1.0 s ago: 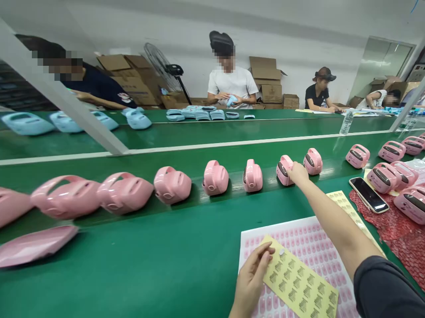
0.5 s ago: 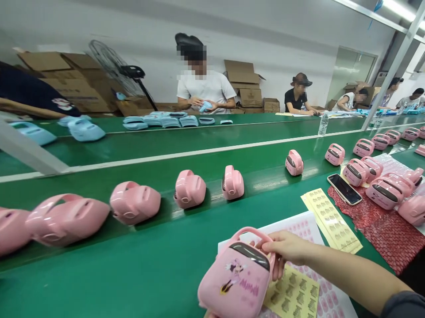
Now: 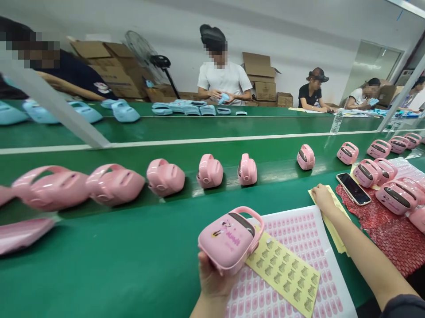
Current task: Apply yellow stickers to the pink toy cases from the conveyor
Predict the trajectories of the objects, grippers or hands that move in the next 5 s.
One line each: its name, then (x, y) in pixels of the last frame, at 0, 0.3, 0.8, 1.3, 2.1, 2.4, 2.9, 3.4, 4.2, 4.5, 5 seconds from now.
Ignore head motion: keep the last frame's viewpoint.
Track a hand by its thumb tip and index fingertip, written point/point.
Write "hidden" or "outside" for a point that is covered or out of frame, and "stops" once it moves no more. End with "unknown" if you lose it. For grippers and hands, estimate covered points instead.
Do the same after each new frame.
pink toy case with handle: (229, 240) (230, 238) (229, 236) (229, 238) (271, 263) (271, 263) (271, 261) (236, 261) (218, 279) (227, 277) (230, 275)
yellow sticker sheet: (282, 272) (282, 272) (284, 276) (283, 286) outside stops
left hand: (200, 260)/(216, 221) (202, 252)/(215, 221) (204, 243)/(216, 220) (208, 243)/(223, 223) (262, 247)/(259, 230) (259, 250)/(257, 232) (258, 247)/(256, 231) (232, 258)/(227, 234) (188, 296)/(209, 255) (200, 283)/(212, 257) (198, 277)/(215, 254)
right hand: (313, 192)/(310, 196) (312, 189)/(309, 193) (260, 243)/(256, 248) (259, 256)/(260, 260) (275, 267)/(284, 261) (276, 265)/(282, 261) (276, 257)/(281, 257) (289, 236)/(292, 236) (276, 230)/(271, 225) (289, 217)/(282, 212) outside

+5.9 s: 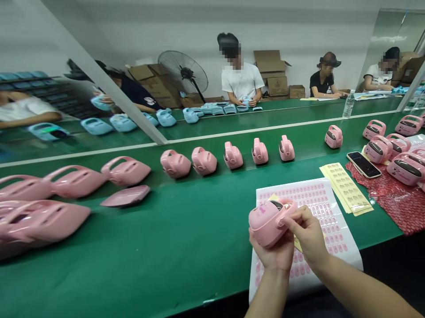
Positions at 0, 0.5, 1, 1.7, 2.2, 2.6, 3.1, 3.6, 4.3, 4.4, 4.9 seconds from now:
pink toy case with handle: (270, 222) (271, 223) (272, 223) (271, 224) (273, 226) (271, 227) (268, 225) (280, 229) (290, 235) stops
left hand: (257, 223)/(272, 203) (261, 225)/(273, 206) (262, 222)/(274, 205) (262, 225)/(277, 206) (266, 225)/(272, 212) (263, 227)/(274, 210) (259, 227)/(271, 211) (280, 257)/(261, 205) (284, 263)/(276, 216) (285, 263)/(276, 216) (290, 262)/(281, 216)
right hand: (281, 218)/(284, 224) (285, 219)/(285, 227) (286, 216)/(287, 226) (285, 217)/(284, 227) (290, 208)/(288, 207) (284, 224)/(281, 226) (284, 231)/(276, 217) (304, 197)/(301, 185) (297, 222)/(285, 221) (296, 224)/(283, 224) (297, 226)/(287, 216)

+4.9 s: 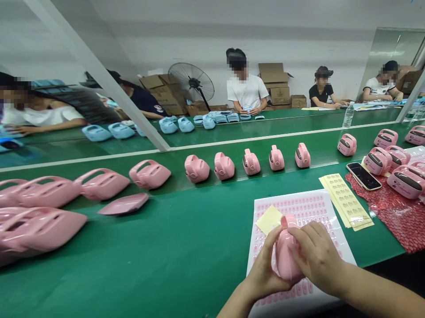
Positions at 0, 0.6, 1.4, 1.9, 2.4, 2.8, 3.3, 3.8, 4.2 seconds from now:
pink toy case with handle: (290, 252) (290, 232) (321, 146) (328, 147) stops
pink toy case with handle: (302, 156) (302, 156) (302, 156) (309, 158) (257, 220) (241, 236) (244, 234) (275, 229) (276, 228)
yellow sticker sheet: (279, 230) (279, 230) (288, 237) (292, 241) (296, 246) (291, 242) (294, 247) stops
left hand: (287, 281)/(278, 230) (292, 276)/(273, 215) unknown
right hand: (294, 243)/(285, 232) (294, 211)/(290, 211) (326, 146)/(327, 144) (315, 152)/(312, 152) (288, 204)/(283, 202) (278, 226)/(273, 232) (278, 232)/(280, 233) (276, 225)/(282, 223) (279, 226)/(282, 224)

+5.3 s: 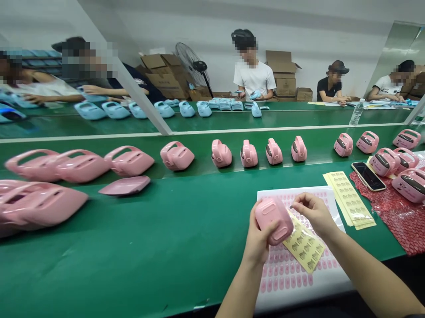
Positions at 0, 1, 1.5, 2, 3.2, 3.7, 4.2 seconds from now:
pink toy case with handle: (274, 220) (256, 236) (258, 235) (264, 232) (273, 231) (289, 242) (294, 252)
yellow sticker sheet: (301, 241) (297, 233) (285, 247) (270, 252) stops
left hand: (278, 218)/(264, 201) (239, 236)/(253, 214) (238, 235)/(255, 215) (246, 231)/(257, 214) (265, 227)/(276, 213) (292, 268)/(270, 216) (292, 282)/(284, 228)
right hand: (290, 207)/(293, 209) (312, 274)/(308, 264) (312, 280)/(301, 260) (313, 266)/(310, 255) (292, 224)/(301, 206) (300, 233)/(296, 202) (303, 246)/(284, 210)

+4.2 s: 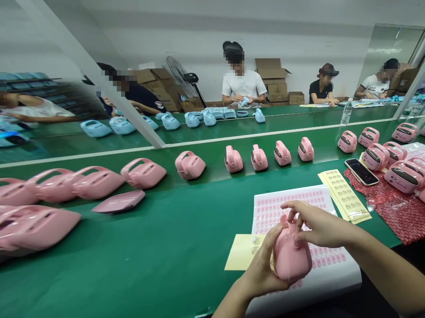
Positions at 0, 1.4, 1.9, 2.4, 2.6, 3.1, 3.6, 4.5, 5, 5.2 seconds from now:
pink toy case with handle: (292, 251) (298, 242) (335, 138) (335, 143) stops
pink toy case with handle: (305, 150) (305, 150) (305, 150) (305, 150) (302, 126) (282, 223) (234, 240) (248, 231) (248, 229) (263, 224)
yellow sticker sheet: (262, 253) (262, 253) (271, 232) (275, 221) (285, 222) (304, 247) (304, 247) (286, 233) stops
right hand: (299, 243)/(278, 210) (305, 220)/(297, 206) (340, 143)/(351, 131) (312, 143)/(324, 133) (320, 146)/(332, 137) (301, 204)/(300, 194) (284, 219)/(285, 221) (284, 222)/(283, 223) (286, 231)/(288, 229) (291, 215)/(296, 215)

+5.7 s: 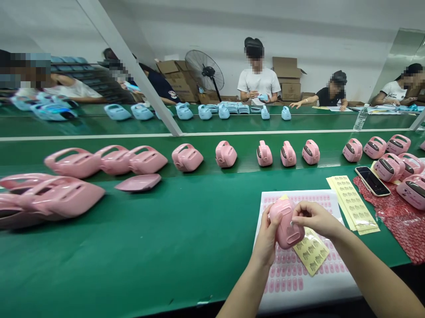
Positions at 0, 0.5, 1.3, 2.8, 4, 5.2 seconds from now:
pink toy case with handle: (287, 223) (286, 222) (288, 223) (281, 219) (261, 226) (271, 229)
left hand: (280, 211)/(277, 203) (278, 210)/(278, 204) (280, 210)/(279, 203) (284, 217)/(276, 204) (246, 226)/(258, 215) (255, 231)/(272, 215)
right hand: (290, 219)/(296, 218) (302, 226)/(295, 215) (293, 222)/(296, 223) (306, 264)/(301, 247) (298, 254)/(302, 238) (293, 223)/(304, 211)

